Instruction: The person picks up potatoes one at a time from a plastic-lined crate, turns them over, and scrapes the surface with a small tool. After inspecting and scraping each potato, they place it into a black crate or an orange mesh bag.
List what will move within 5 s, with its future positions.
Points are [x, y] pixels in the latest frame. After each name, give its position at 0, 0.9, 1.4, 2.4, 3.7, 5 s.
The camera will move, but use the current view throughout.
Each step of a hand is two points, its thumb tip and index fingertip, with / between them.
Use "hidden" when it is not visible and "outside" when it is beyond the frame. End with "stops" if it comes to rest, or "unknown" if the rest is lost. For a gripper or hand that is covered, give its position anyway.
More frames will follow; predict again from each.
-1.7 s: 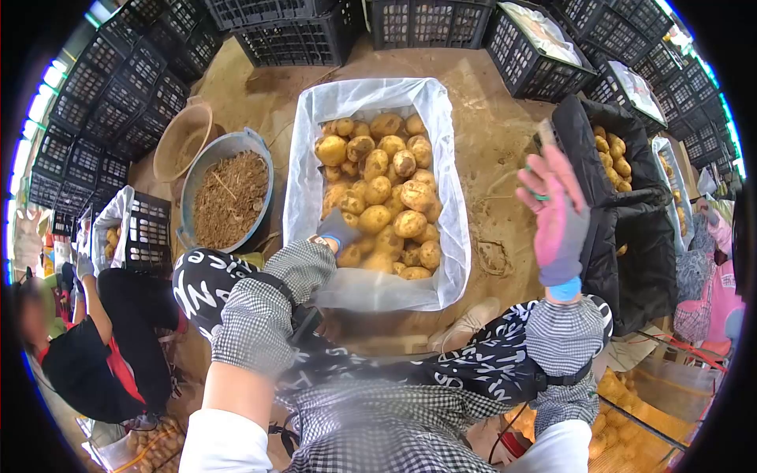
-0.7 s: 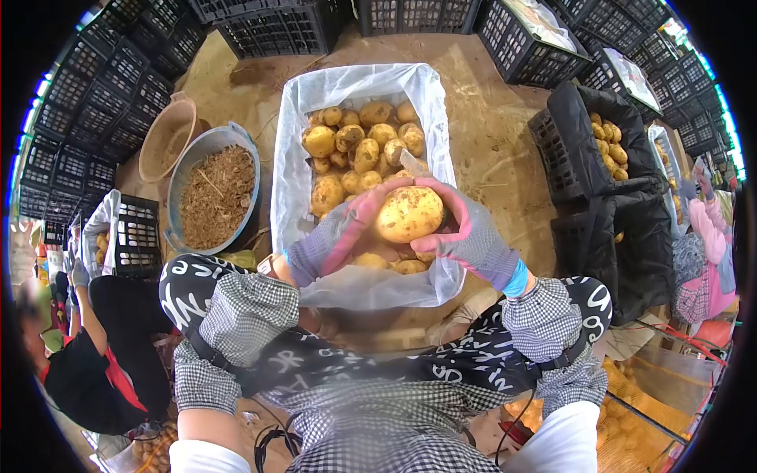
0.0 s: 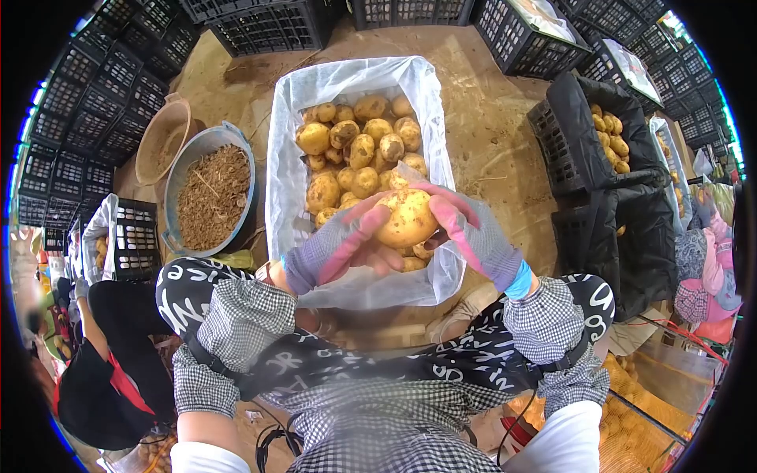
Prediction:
small scraping knife with green cord: [412, 176] [405, 184] [408, 192] [409, 181] [425, 186] hidden
large speckled yellow potato: [406, 218] [400, 222] [399, 224] [403, 223] [412, 250] [598, 186]
left hand: [381, 205]/[402, 202] [375, 198]/[398, 207] [376, 196]/[399, 215] [375, 198]/[399, 198] [420, 289]/[424, 210] [355, 221]/[344, 194]
right hand: [431, 206]/[416, 189] [417, 249]/[411, 201] [409, 233]/[411, 197] [403, 247]/[405, 195] [432, 212]/[433, 204] [627, 201]/[602, 173]

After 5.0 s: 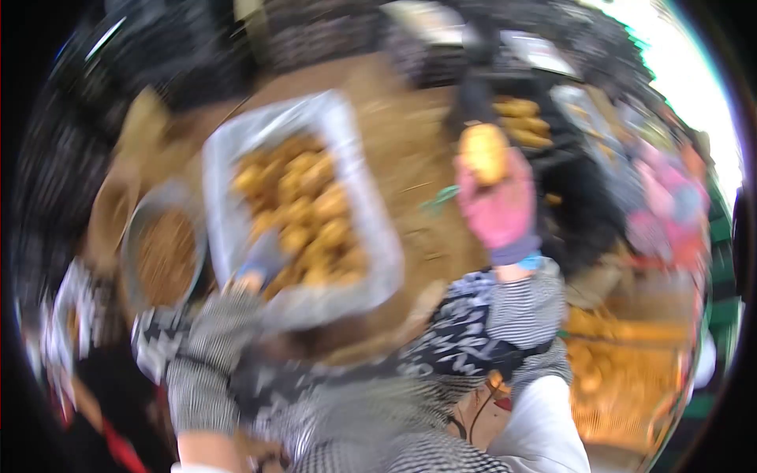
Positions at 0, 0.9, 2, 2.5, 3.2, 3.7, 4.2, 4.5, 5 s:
small scraping knife with green cord: hidden [330, 215] [314, 204] hidden hidden [418, 144] [349, 204] [327, 201] [319, 201]
round potato with dirt patches: hidden [324, 247] [323, 245] [338, 211] [721, 304] hidden hidden hidden hidden
oval yellow potato: hidden hidden hidden hidden hidden hidden [303, 241] [327, 233] [327, 232]
left hand: [296, 246]/[282, 225] [314, 244]/[316, 216] [300, 224]/[312, 234] [266, 198]/[300, 210] [290, 249]/[272, 233] [275, 288]/[268, 279] [305, 268]/[312, 227] [337, 261]/[334, 213] [334, 258]/[328, 210]
right hand: [515, 157]/[486, 143] [350, 251]/[338, 217] [324, 271]/[321, 218] [355, 201]/[332, 202] [721, 260]/[717, 241] [440, 172]/[425, 152] [358, 232]/[348, 216] [335, 240]/[329, 215] [349, 213]/[337, 212]

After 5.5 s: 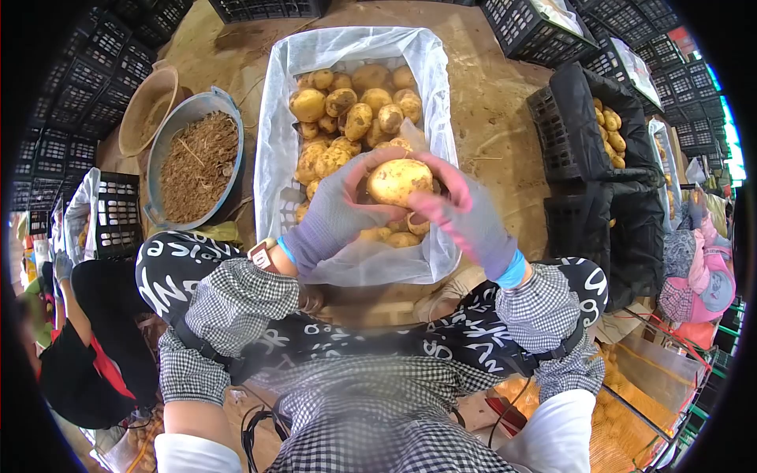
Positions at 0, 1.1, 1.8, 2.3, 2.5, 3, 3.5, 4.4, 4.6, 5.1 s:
small scraping knife with green cord: [415, 140] [410, 157] [423, 138] [414, 147] [401, 155] [463, 160] [535, 172] [421, 146] [425, 146] hidden
oval yellow potato: [400, 183] [388, 176] [394, 177] [397, 193] [400, 206] [639, 239] hidden hidden hidden hidden
yellow potato with brown blotches: hidden hidden hidden hidden hidden hidden [389, 209] [394, 198] [400, 199] [405, 215]
left hand: [402, 217]/[402, 154] [400, 208]/[382, 153] [366, 160]/[404, 186] [378, 169]/[388, 193] [385, 183]/[385, 196] [339, 232]/[318, 207] [393, 184]/[395, 188] [375, 174]/[396, 159] [380, 175]/[398, 160] [386, 200]/[394, 170]
right hand: [423, 190]/[415, 160] [439, 182]/[425, 150] [408, 199]/[412, 154] [400, 224]/[400, 170] [398, 224]/[400, 173] [637, 234]/[641, 227] [543, 221]/[526, 184] [397, 233]/[410, 167] [399, 232]/[410, 163] [425, 199]/[408, 174]

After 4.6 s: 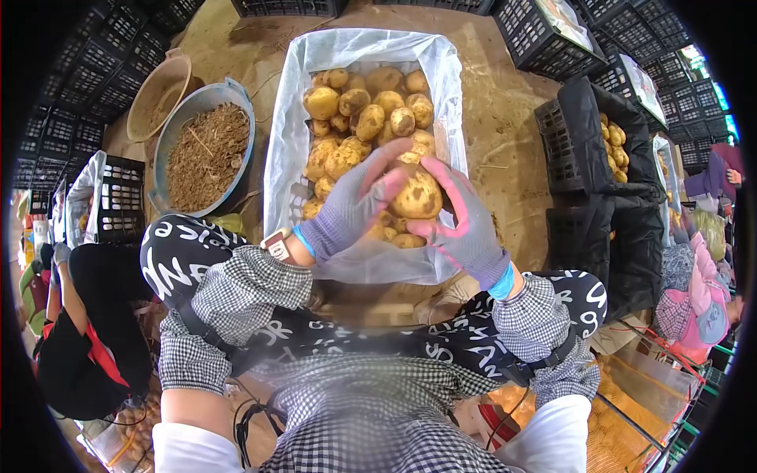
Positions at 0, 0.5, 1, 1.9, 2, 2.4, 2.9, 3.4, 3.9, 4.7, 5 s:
yellow potato with brown blotches: [415, 195] [418, 212] [420, 214] [423, 213] [426, 214] [416, 218] [409, 214] [414, 206] [415, 210] [418, 205] [410, 197]
left hand: [399, 170]/[415, 158] [403, 194]/[409, 168] [433, 240]/[420, 170] [434, 233]/[415, 173] [435, 235]/[417, 178] [414, 220]/[413, 196] [400, 199]/[395, 189] [400, 206]/[407, 184] [446, 232]/[439, 208] [437, 206]/[437, 178] [396, 183]/[408, 166]
right hand: [411, 227]/[426, 162] [438, 197]/[422, 173] [433, 208]/[415, 192] [431, 207]/[408, 207] [435, 214]/[409, 214] [410, 245]/[407, 207] [420, 238]/[419, 198] [437, 242]/[444, 189] [404, 231]/[415, 182] [412, 224]/[427, 169] [406, 222]/[418, 168]

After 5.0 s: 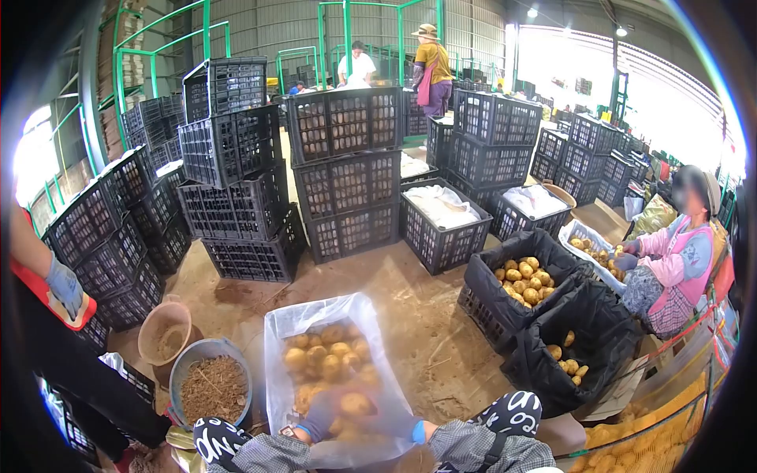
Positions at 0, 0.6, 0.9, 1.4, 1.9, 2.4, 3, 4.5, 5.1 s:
small scraping knife with green cord: hidden hidden [367, 356] [345, 365] [441, 351] [570, 311] hidden hidden hidden
yellow potato with brown blotches: [355, 404] [352, 424] [369, 377] [354, 385] [359, 385] [572, 343] hidden hidden hidden
left hand: [346, 400]/[352, 389] [346, 395]/[349, 385] [335, 385]/[335, 374] [356, 403]/[342, 368] [349, 394]/[344, 371] [344, 408]/[344, 404] [337, 427]/[336, 425] [331, 423]/[315, 408] [330, 423]/[312, 411]
right hand: [354, 417]/[351, 388] [359, 406]/[361, 386] [367, 395]/[370, 366] [363, 392]/[352, 374] [368, 383]/[355, 377] [587, 365]/[583, 329] unknown

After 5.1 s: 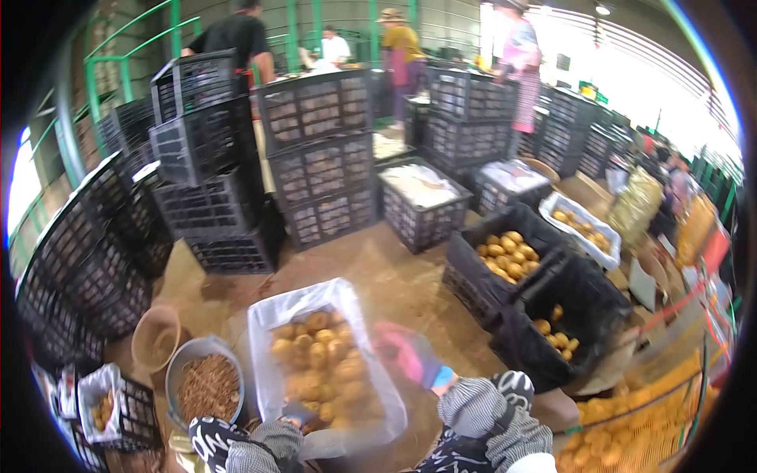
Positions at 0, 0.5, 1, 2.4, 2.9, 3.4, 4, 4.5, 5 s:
round mottled yellow potato: hidden [339, 385] [335, 383] [340, 374] [332, 385] [334, 391] [336, 396] [336, 384] [337, 367]
left hand: [321, 412]/[302, 401] [351, 407]/[340, 371] [343, 397]/[332, 358] [325, 383]/[325, 364] [333, 390]/[335, 373] [336, 392]/[335, 373] [328, 389]/[334, 382] [325, 381]/[329, 371] [314, 375]/[326, 359]
right hand: [388, 336]/[377, 327] [348, 389]/[348, 380] [345, 380]/[341, 363] [342, 382]/[341, 361] [345, 399]/[332, 369] [342, 408]/[330, 374] [338, 413]/[329, 379] [339, 383]/[336, 367] [337, 387]/[338, 349]

